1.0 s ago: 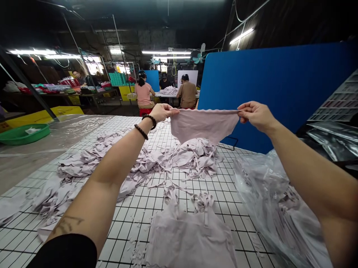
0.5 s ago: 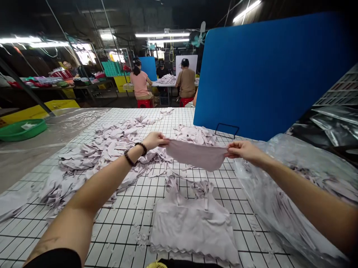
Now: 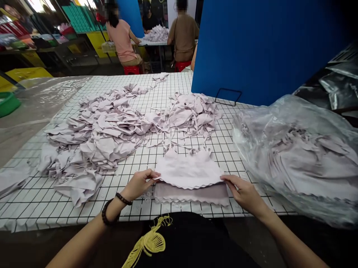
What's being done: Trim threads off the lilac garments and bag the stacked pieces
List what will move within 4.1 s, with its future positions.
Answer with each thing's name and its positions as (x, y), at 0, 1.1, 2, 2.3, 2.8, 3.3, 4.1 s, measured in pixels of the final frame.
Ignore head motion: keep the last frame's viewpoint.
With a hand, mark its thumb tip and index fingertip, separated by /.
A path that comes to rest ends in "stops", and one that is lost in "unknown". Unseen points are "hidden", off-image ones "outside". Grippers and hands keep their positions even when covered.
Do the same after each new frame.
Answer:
lilac scalloped bra top: (189, 170) (193, 179) (189, 180) (190, 179) (187, 177) (188, 181) (189, 181)
left hand: (158, 180)/(157, 179) (201, 187)/(206, 185) (210, 163)/(211, 160) stops
right hand: (228, 182)/(221, 178) (218, 149)/(216, 150) (214, 132)/(212, 128) (214, 126)/(212, 126) (220, 124)/(221, 123) (218, 132)/(211, 131) (209, 127)/(209, 127)

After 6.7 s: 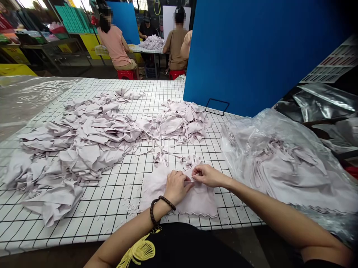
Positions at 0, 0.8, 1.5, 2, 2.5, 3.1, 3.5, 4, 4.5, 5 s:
lilac scalloped bra top: (180, 192) (178, 194) (177, 195) (176, 194) (177, 194) (178, 195) (175, 194) (174, 194) (164, 196) (171, 198)
left hand: (193, 185)/(190, 182) (193, 182)/(190, 183) (193, 182)/(189, 185) (192, 184)/(189, 179) (193, 185)/(196, 178) (163, 167)/(165, 164) (163, 168)/(164, 164) (163, 168)/(164, 164) (147, 161)/(160, 158) (161, 165)/(165, 167)
right hand: (195, 176)/(194, 179) (192, 181)/(192, 182) (193, 182)/(192, 183) (200, 158)/(197, 158) (195, 155)/(197, 155) (157, 150)/(161, 150) (160, 137)/(162, 138) (162, 132)/(163, 132) (157, 151)/(152, 151) (165, 157)/(159, 158)

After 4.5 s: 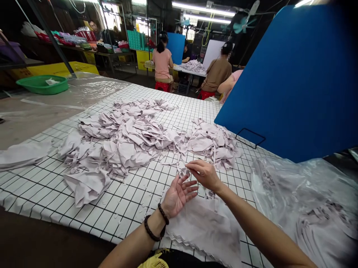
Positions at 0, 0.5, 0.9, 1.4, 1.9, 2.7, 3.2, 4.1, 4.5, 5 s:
lilac scalloped bra top: (204, 226) (205, 229) (205, 226) (206, 228) (205, 227) (204, 228) (205, 226) (195, 218) stops
lilac scalloped bra top: hidden hidden hidden hidden hidden hidden hidden (154, 137) (188, 150) (186, 159)
left hand: (179, 175)/(190, 176) (192, 184)/(193, 187) (197, 195)/(194, 202) (191, 205)/(187, 196) (189, 204)/(185, 199) (189, 201)/(184, 203) (187, 206)/(192, 196) (161, 183)/(162, 172) (187, 154)/(188, 149) (181, 148)/(190, 149)
right hand: (191, 168)/(186, 166) (195, 176)/(189, 175) (193, 198)/(190, 197) (193, 195)/(192, 196) (191, 200)/(190, 202) (196, 185)/(190, 186) (191, 167)/(190, 167) (165, 142)/(164, 143) (206, 145)/(207, 143) (192, 172)/(186, 168)

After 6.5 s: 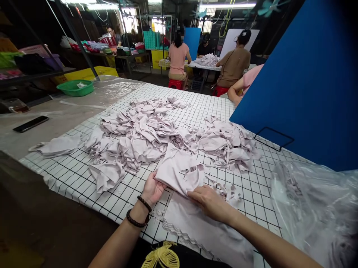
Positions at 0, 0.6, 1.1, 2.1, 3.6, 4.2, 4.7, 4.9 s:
lilac scalloped bra top: (180, 170) (177, 169) (184, 175) (214, 148) (266, 135) (293, 109) (243, 164) (218, 197)
left hand: (160, 172)/(163, 169) (154, 170)/(152, 167) (198, 168)/(200, 165) (180, 126)/(184, 123) (206, 133)/(196, 129) (223, 91)/(220, 81) (198, 146)/(196, 145) (186, 186)/(188, 185)
right hand: (194, 199)/(189, 199) (189, 192)/(183, 192) unknown

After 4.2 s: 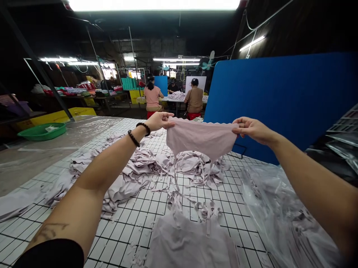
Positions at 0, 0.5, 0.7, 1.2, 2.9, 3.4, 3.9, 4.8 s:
lilac scalloped bra top: (201, 138) (200, 178) (194, 217) (195, 249) (191, 241) (187, 236) (184, 230) (195, 252)
left hand: (176, 126)/(174, 118) (168, 170)/(168, 170) (165, 214)/(167, 213) (150, 261)/(161, 254) (218, 247)/(221, 238) (185, 206)/(188, 191) (216, 245)/(219, 237) (205, 220)/(202, 204)
right hand: (232, 130)/(232, 125) (234, 183)/(233, 183) (231, 229)/(230, 232) outside (198, 189)/(206, 192) unknown

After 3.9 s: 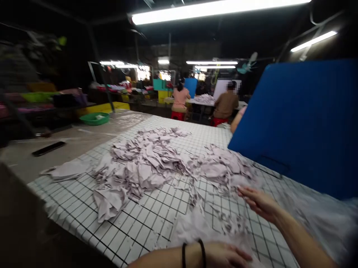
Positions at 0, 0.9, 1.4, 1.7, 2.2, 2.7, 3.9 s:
lilac scalloped bra top: (208, 238) (222, 266) (221, 267) (220, 266) stops
left hand: outside/(251, 262) (238, 236)/(232, 218) (240, 239)/(235, 243) (241, 262)/(233, 251) (238, 258)/(230, 256) (236, 257)/(229, 257) (240, 258)/(240, 241)
right hand: (239, 190)/(240, 192) (250, 232)/(244, 232) (243, 238)/(241, 240) (244, 221)/(243, 223) (238, 252)/(236, 256) (238, 255)/(237, 259) (220, 200)/(220, 197)

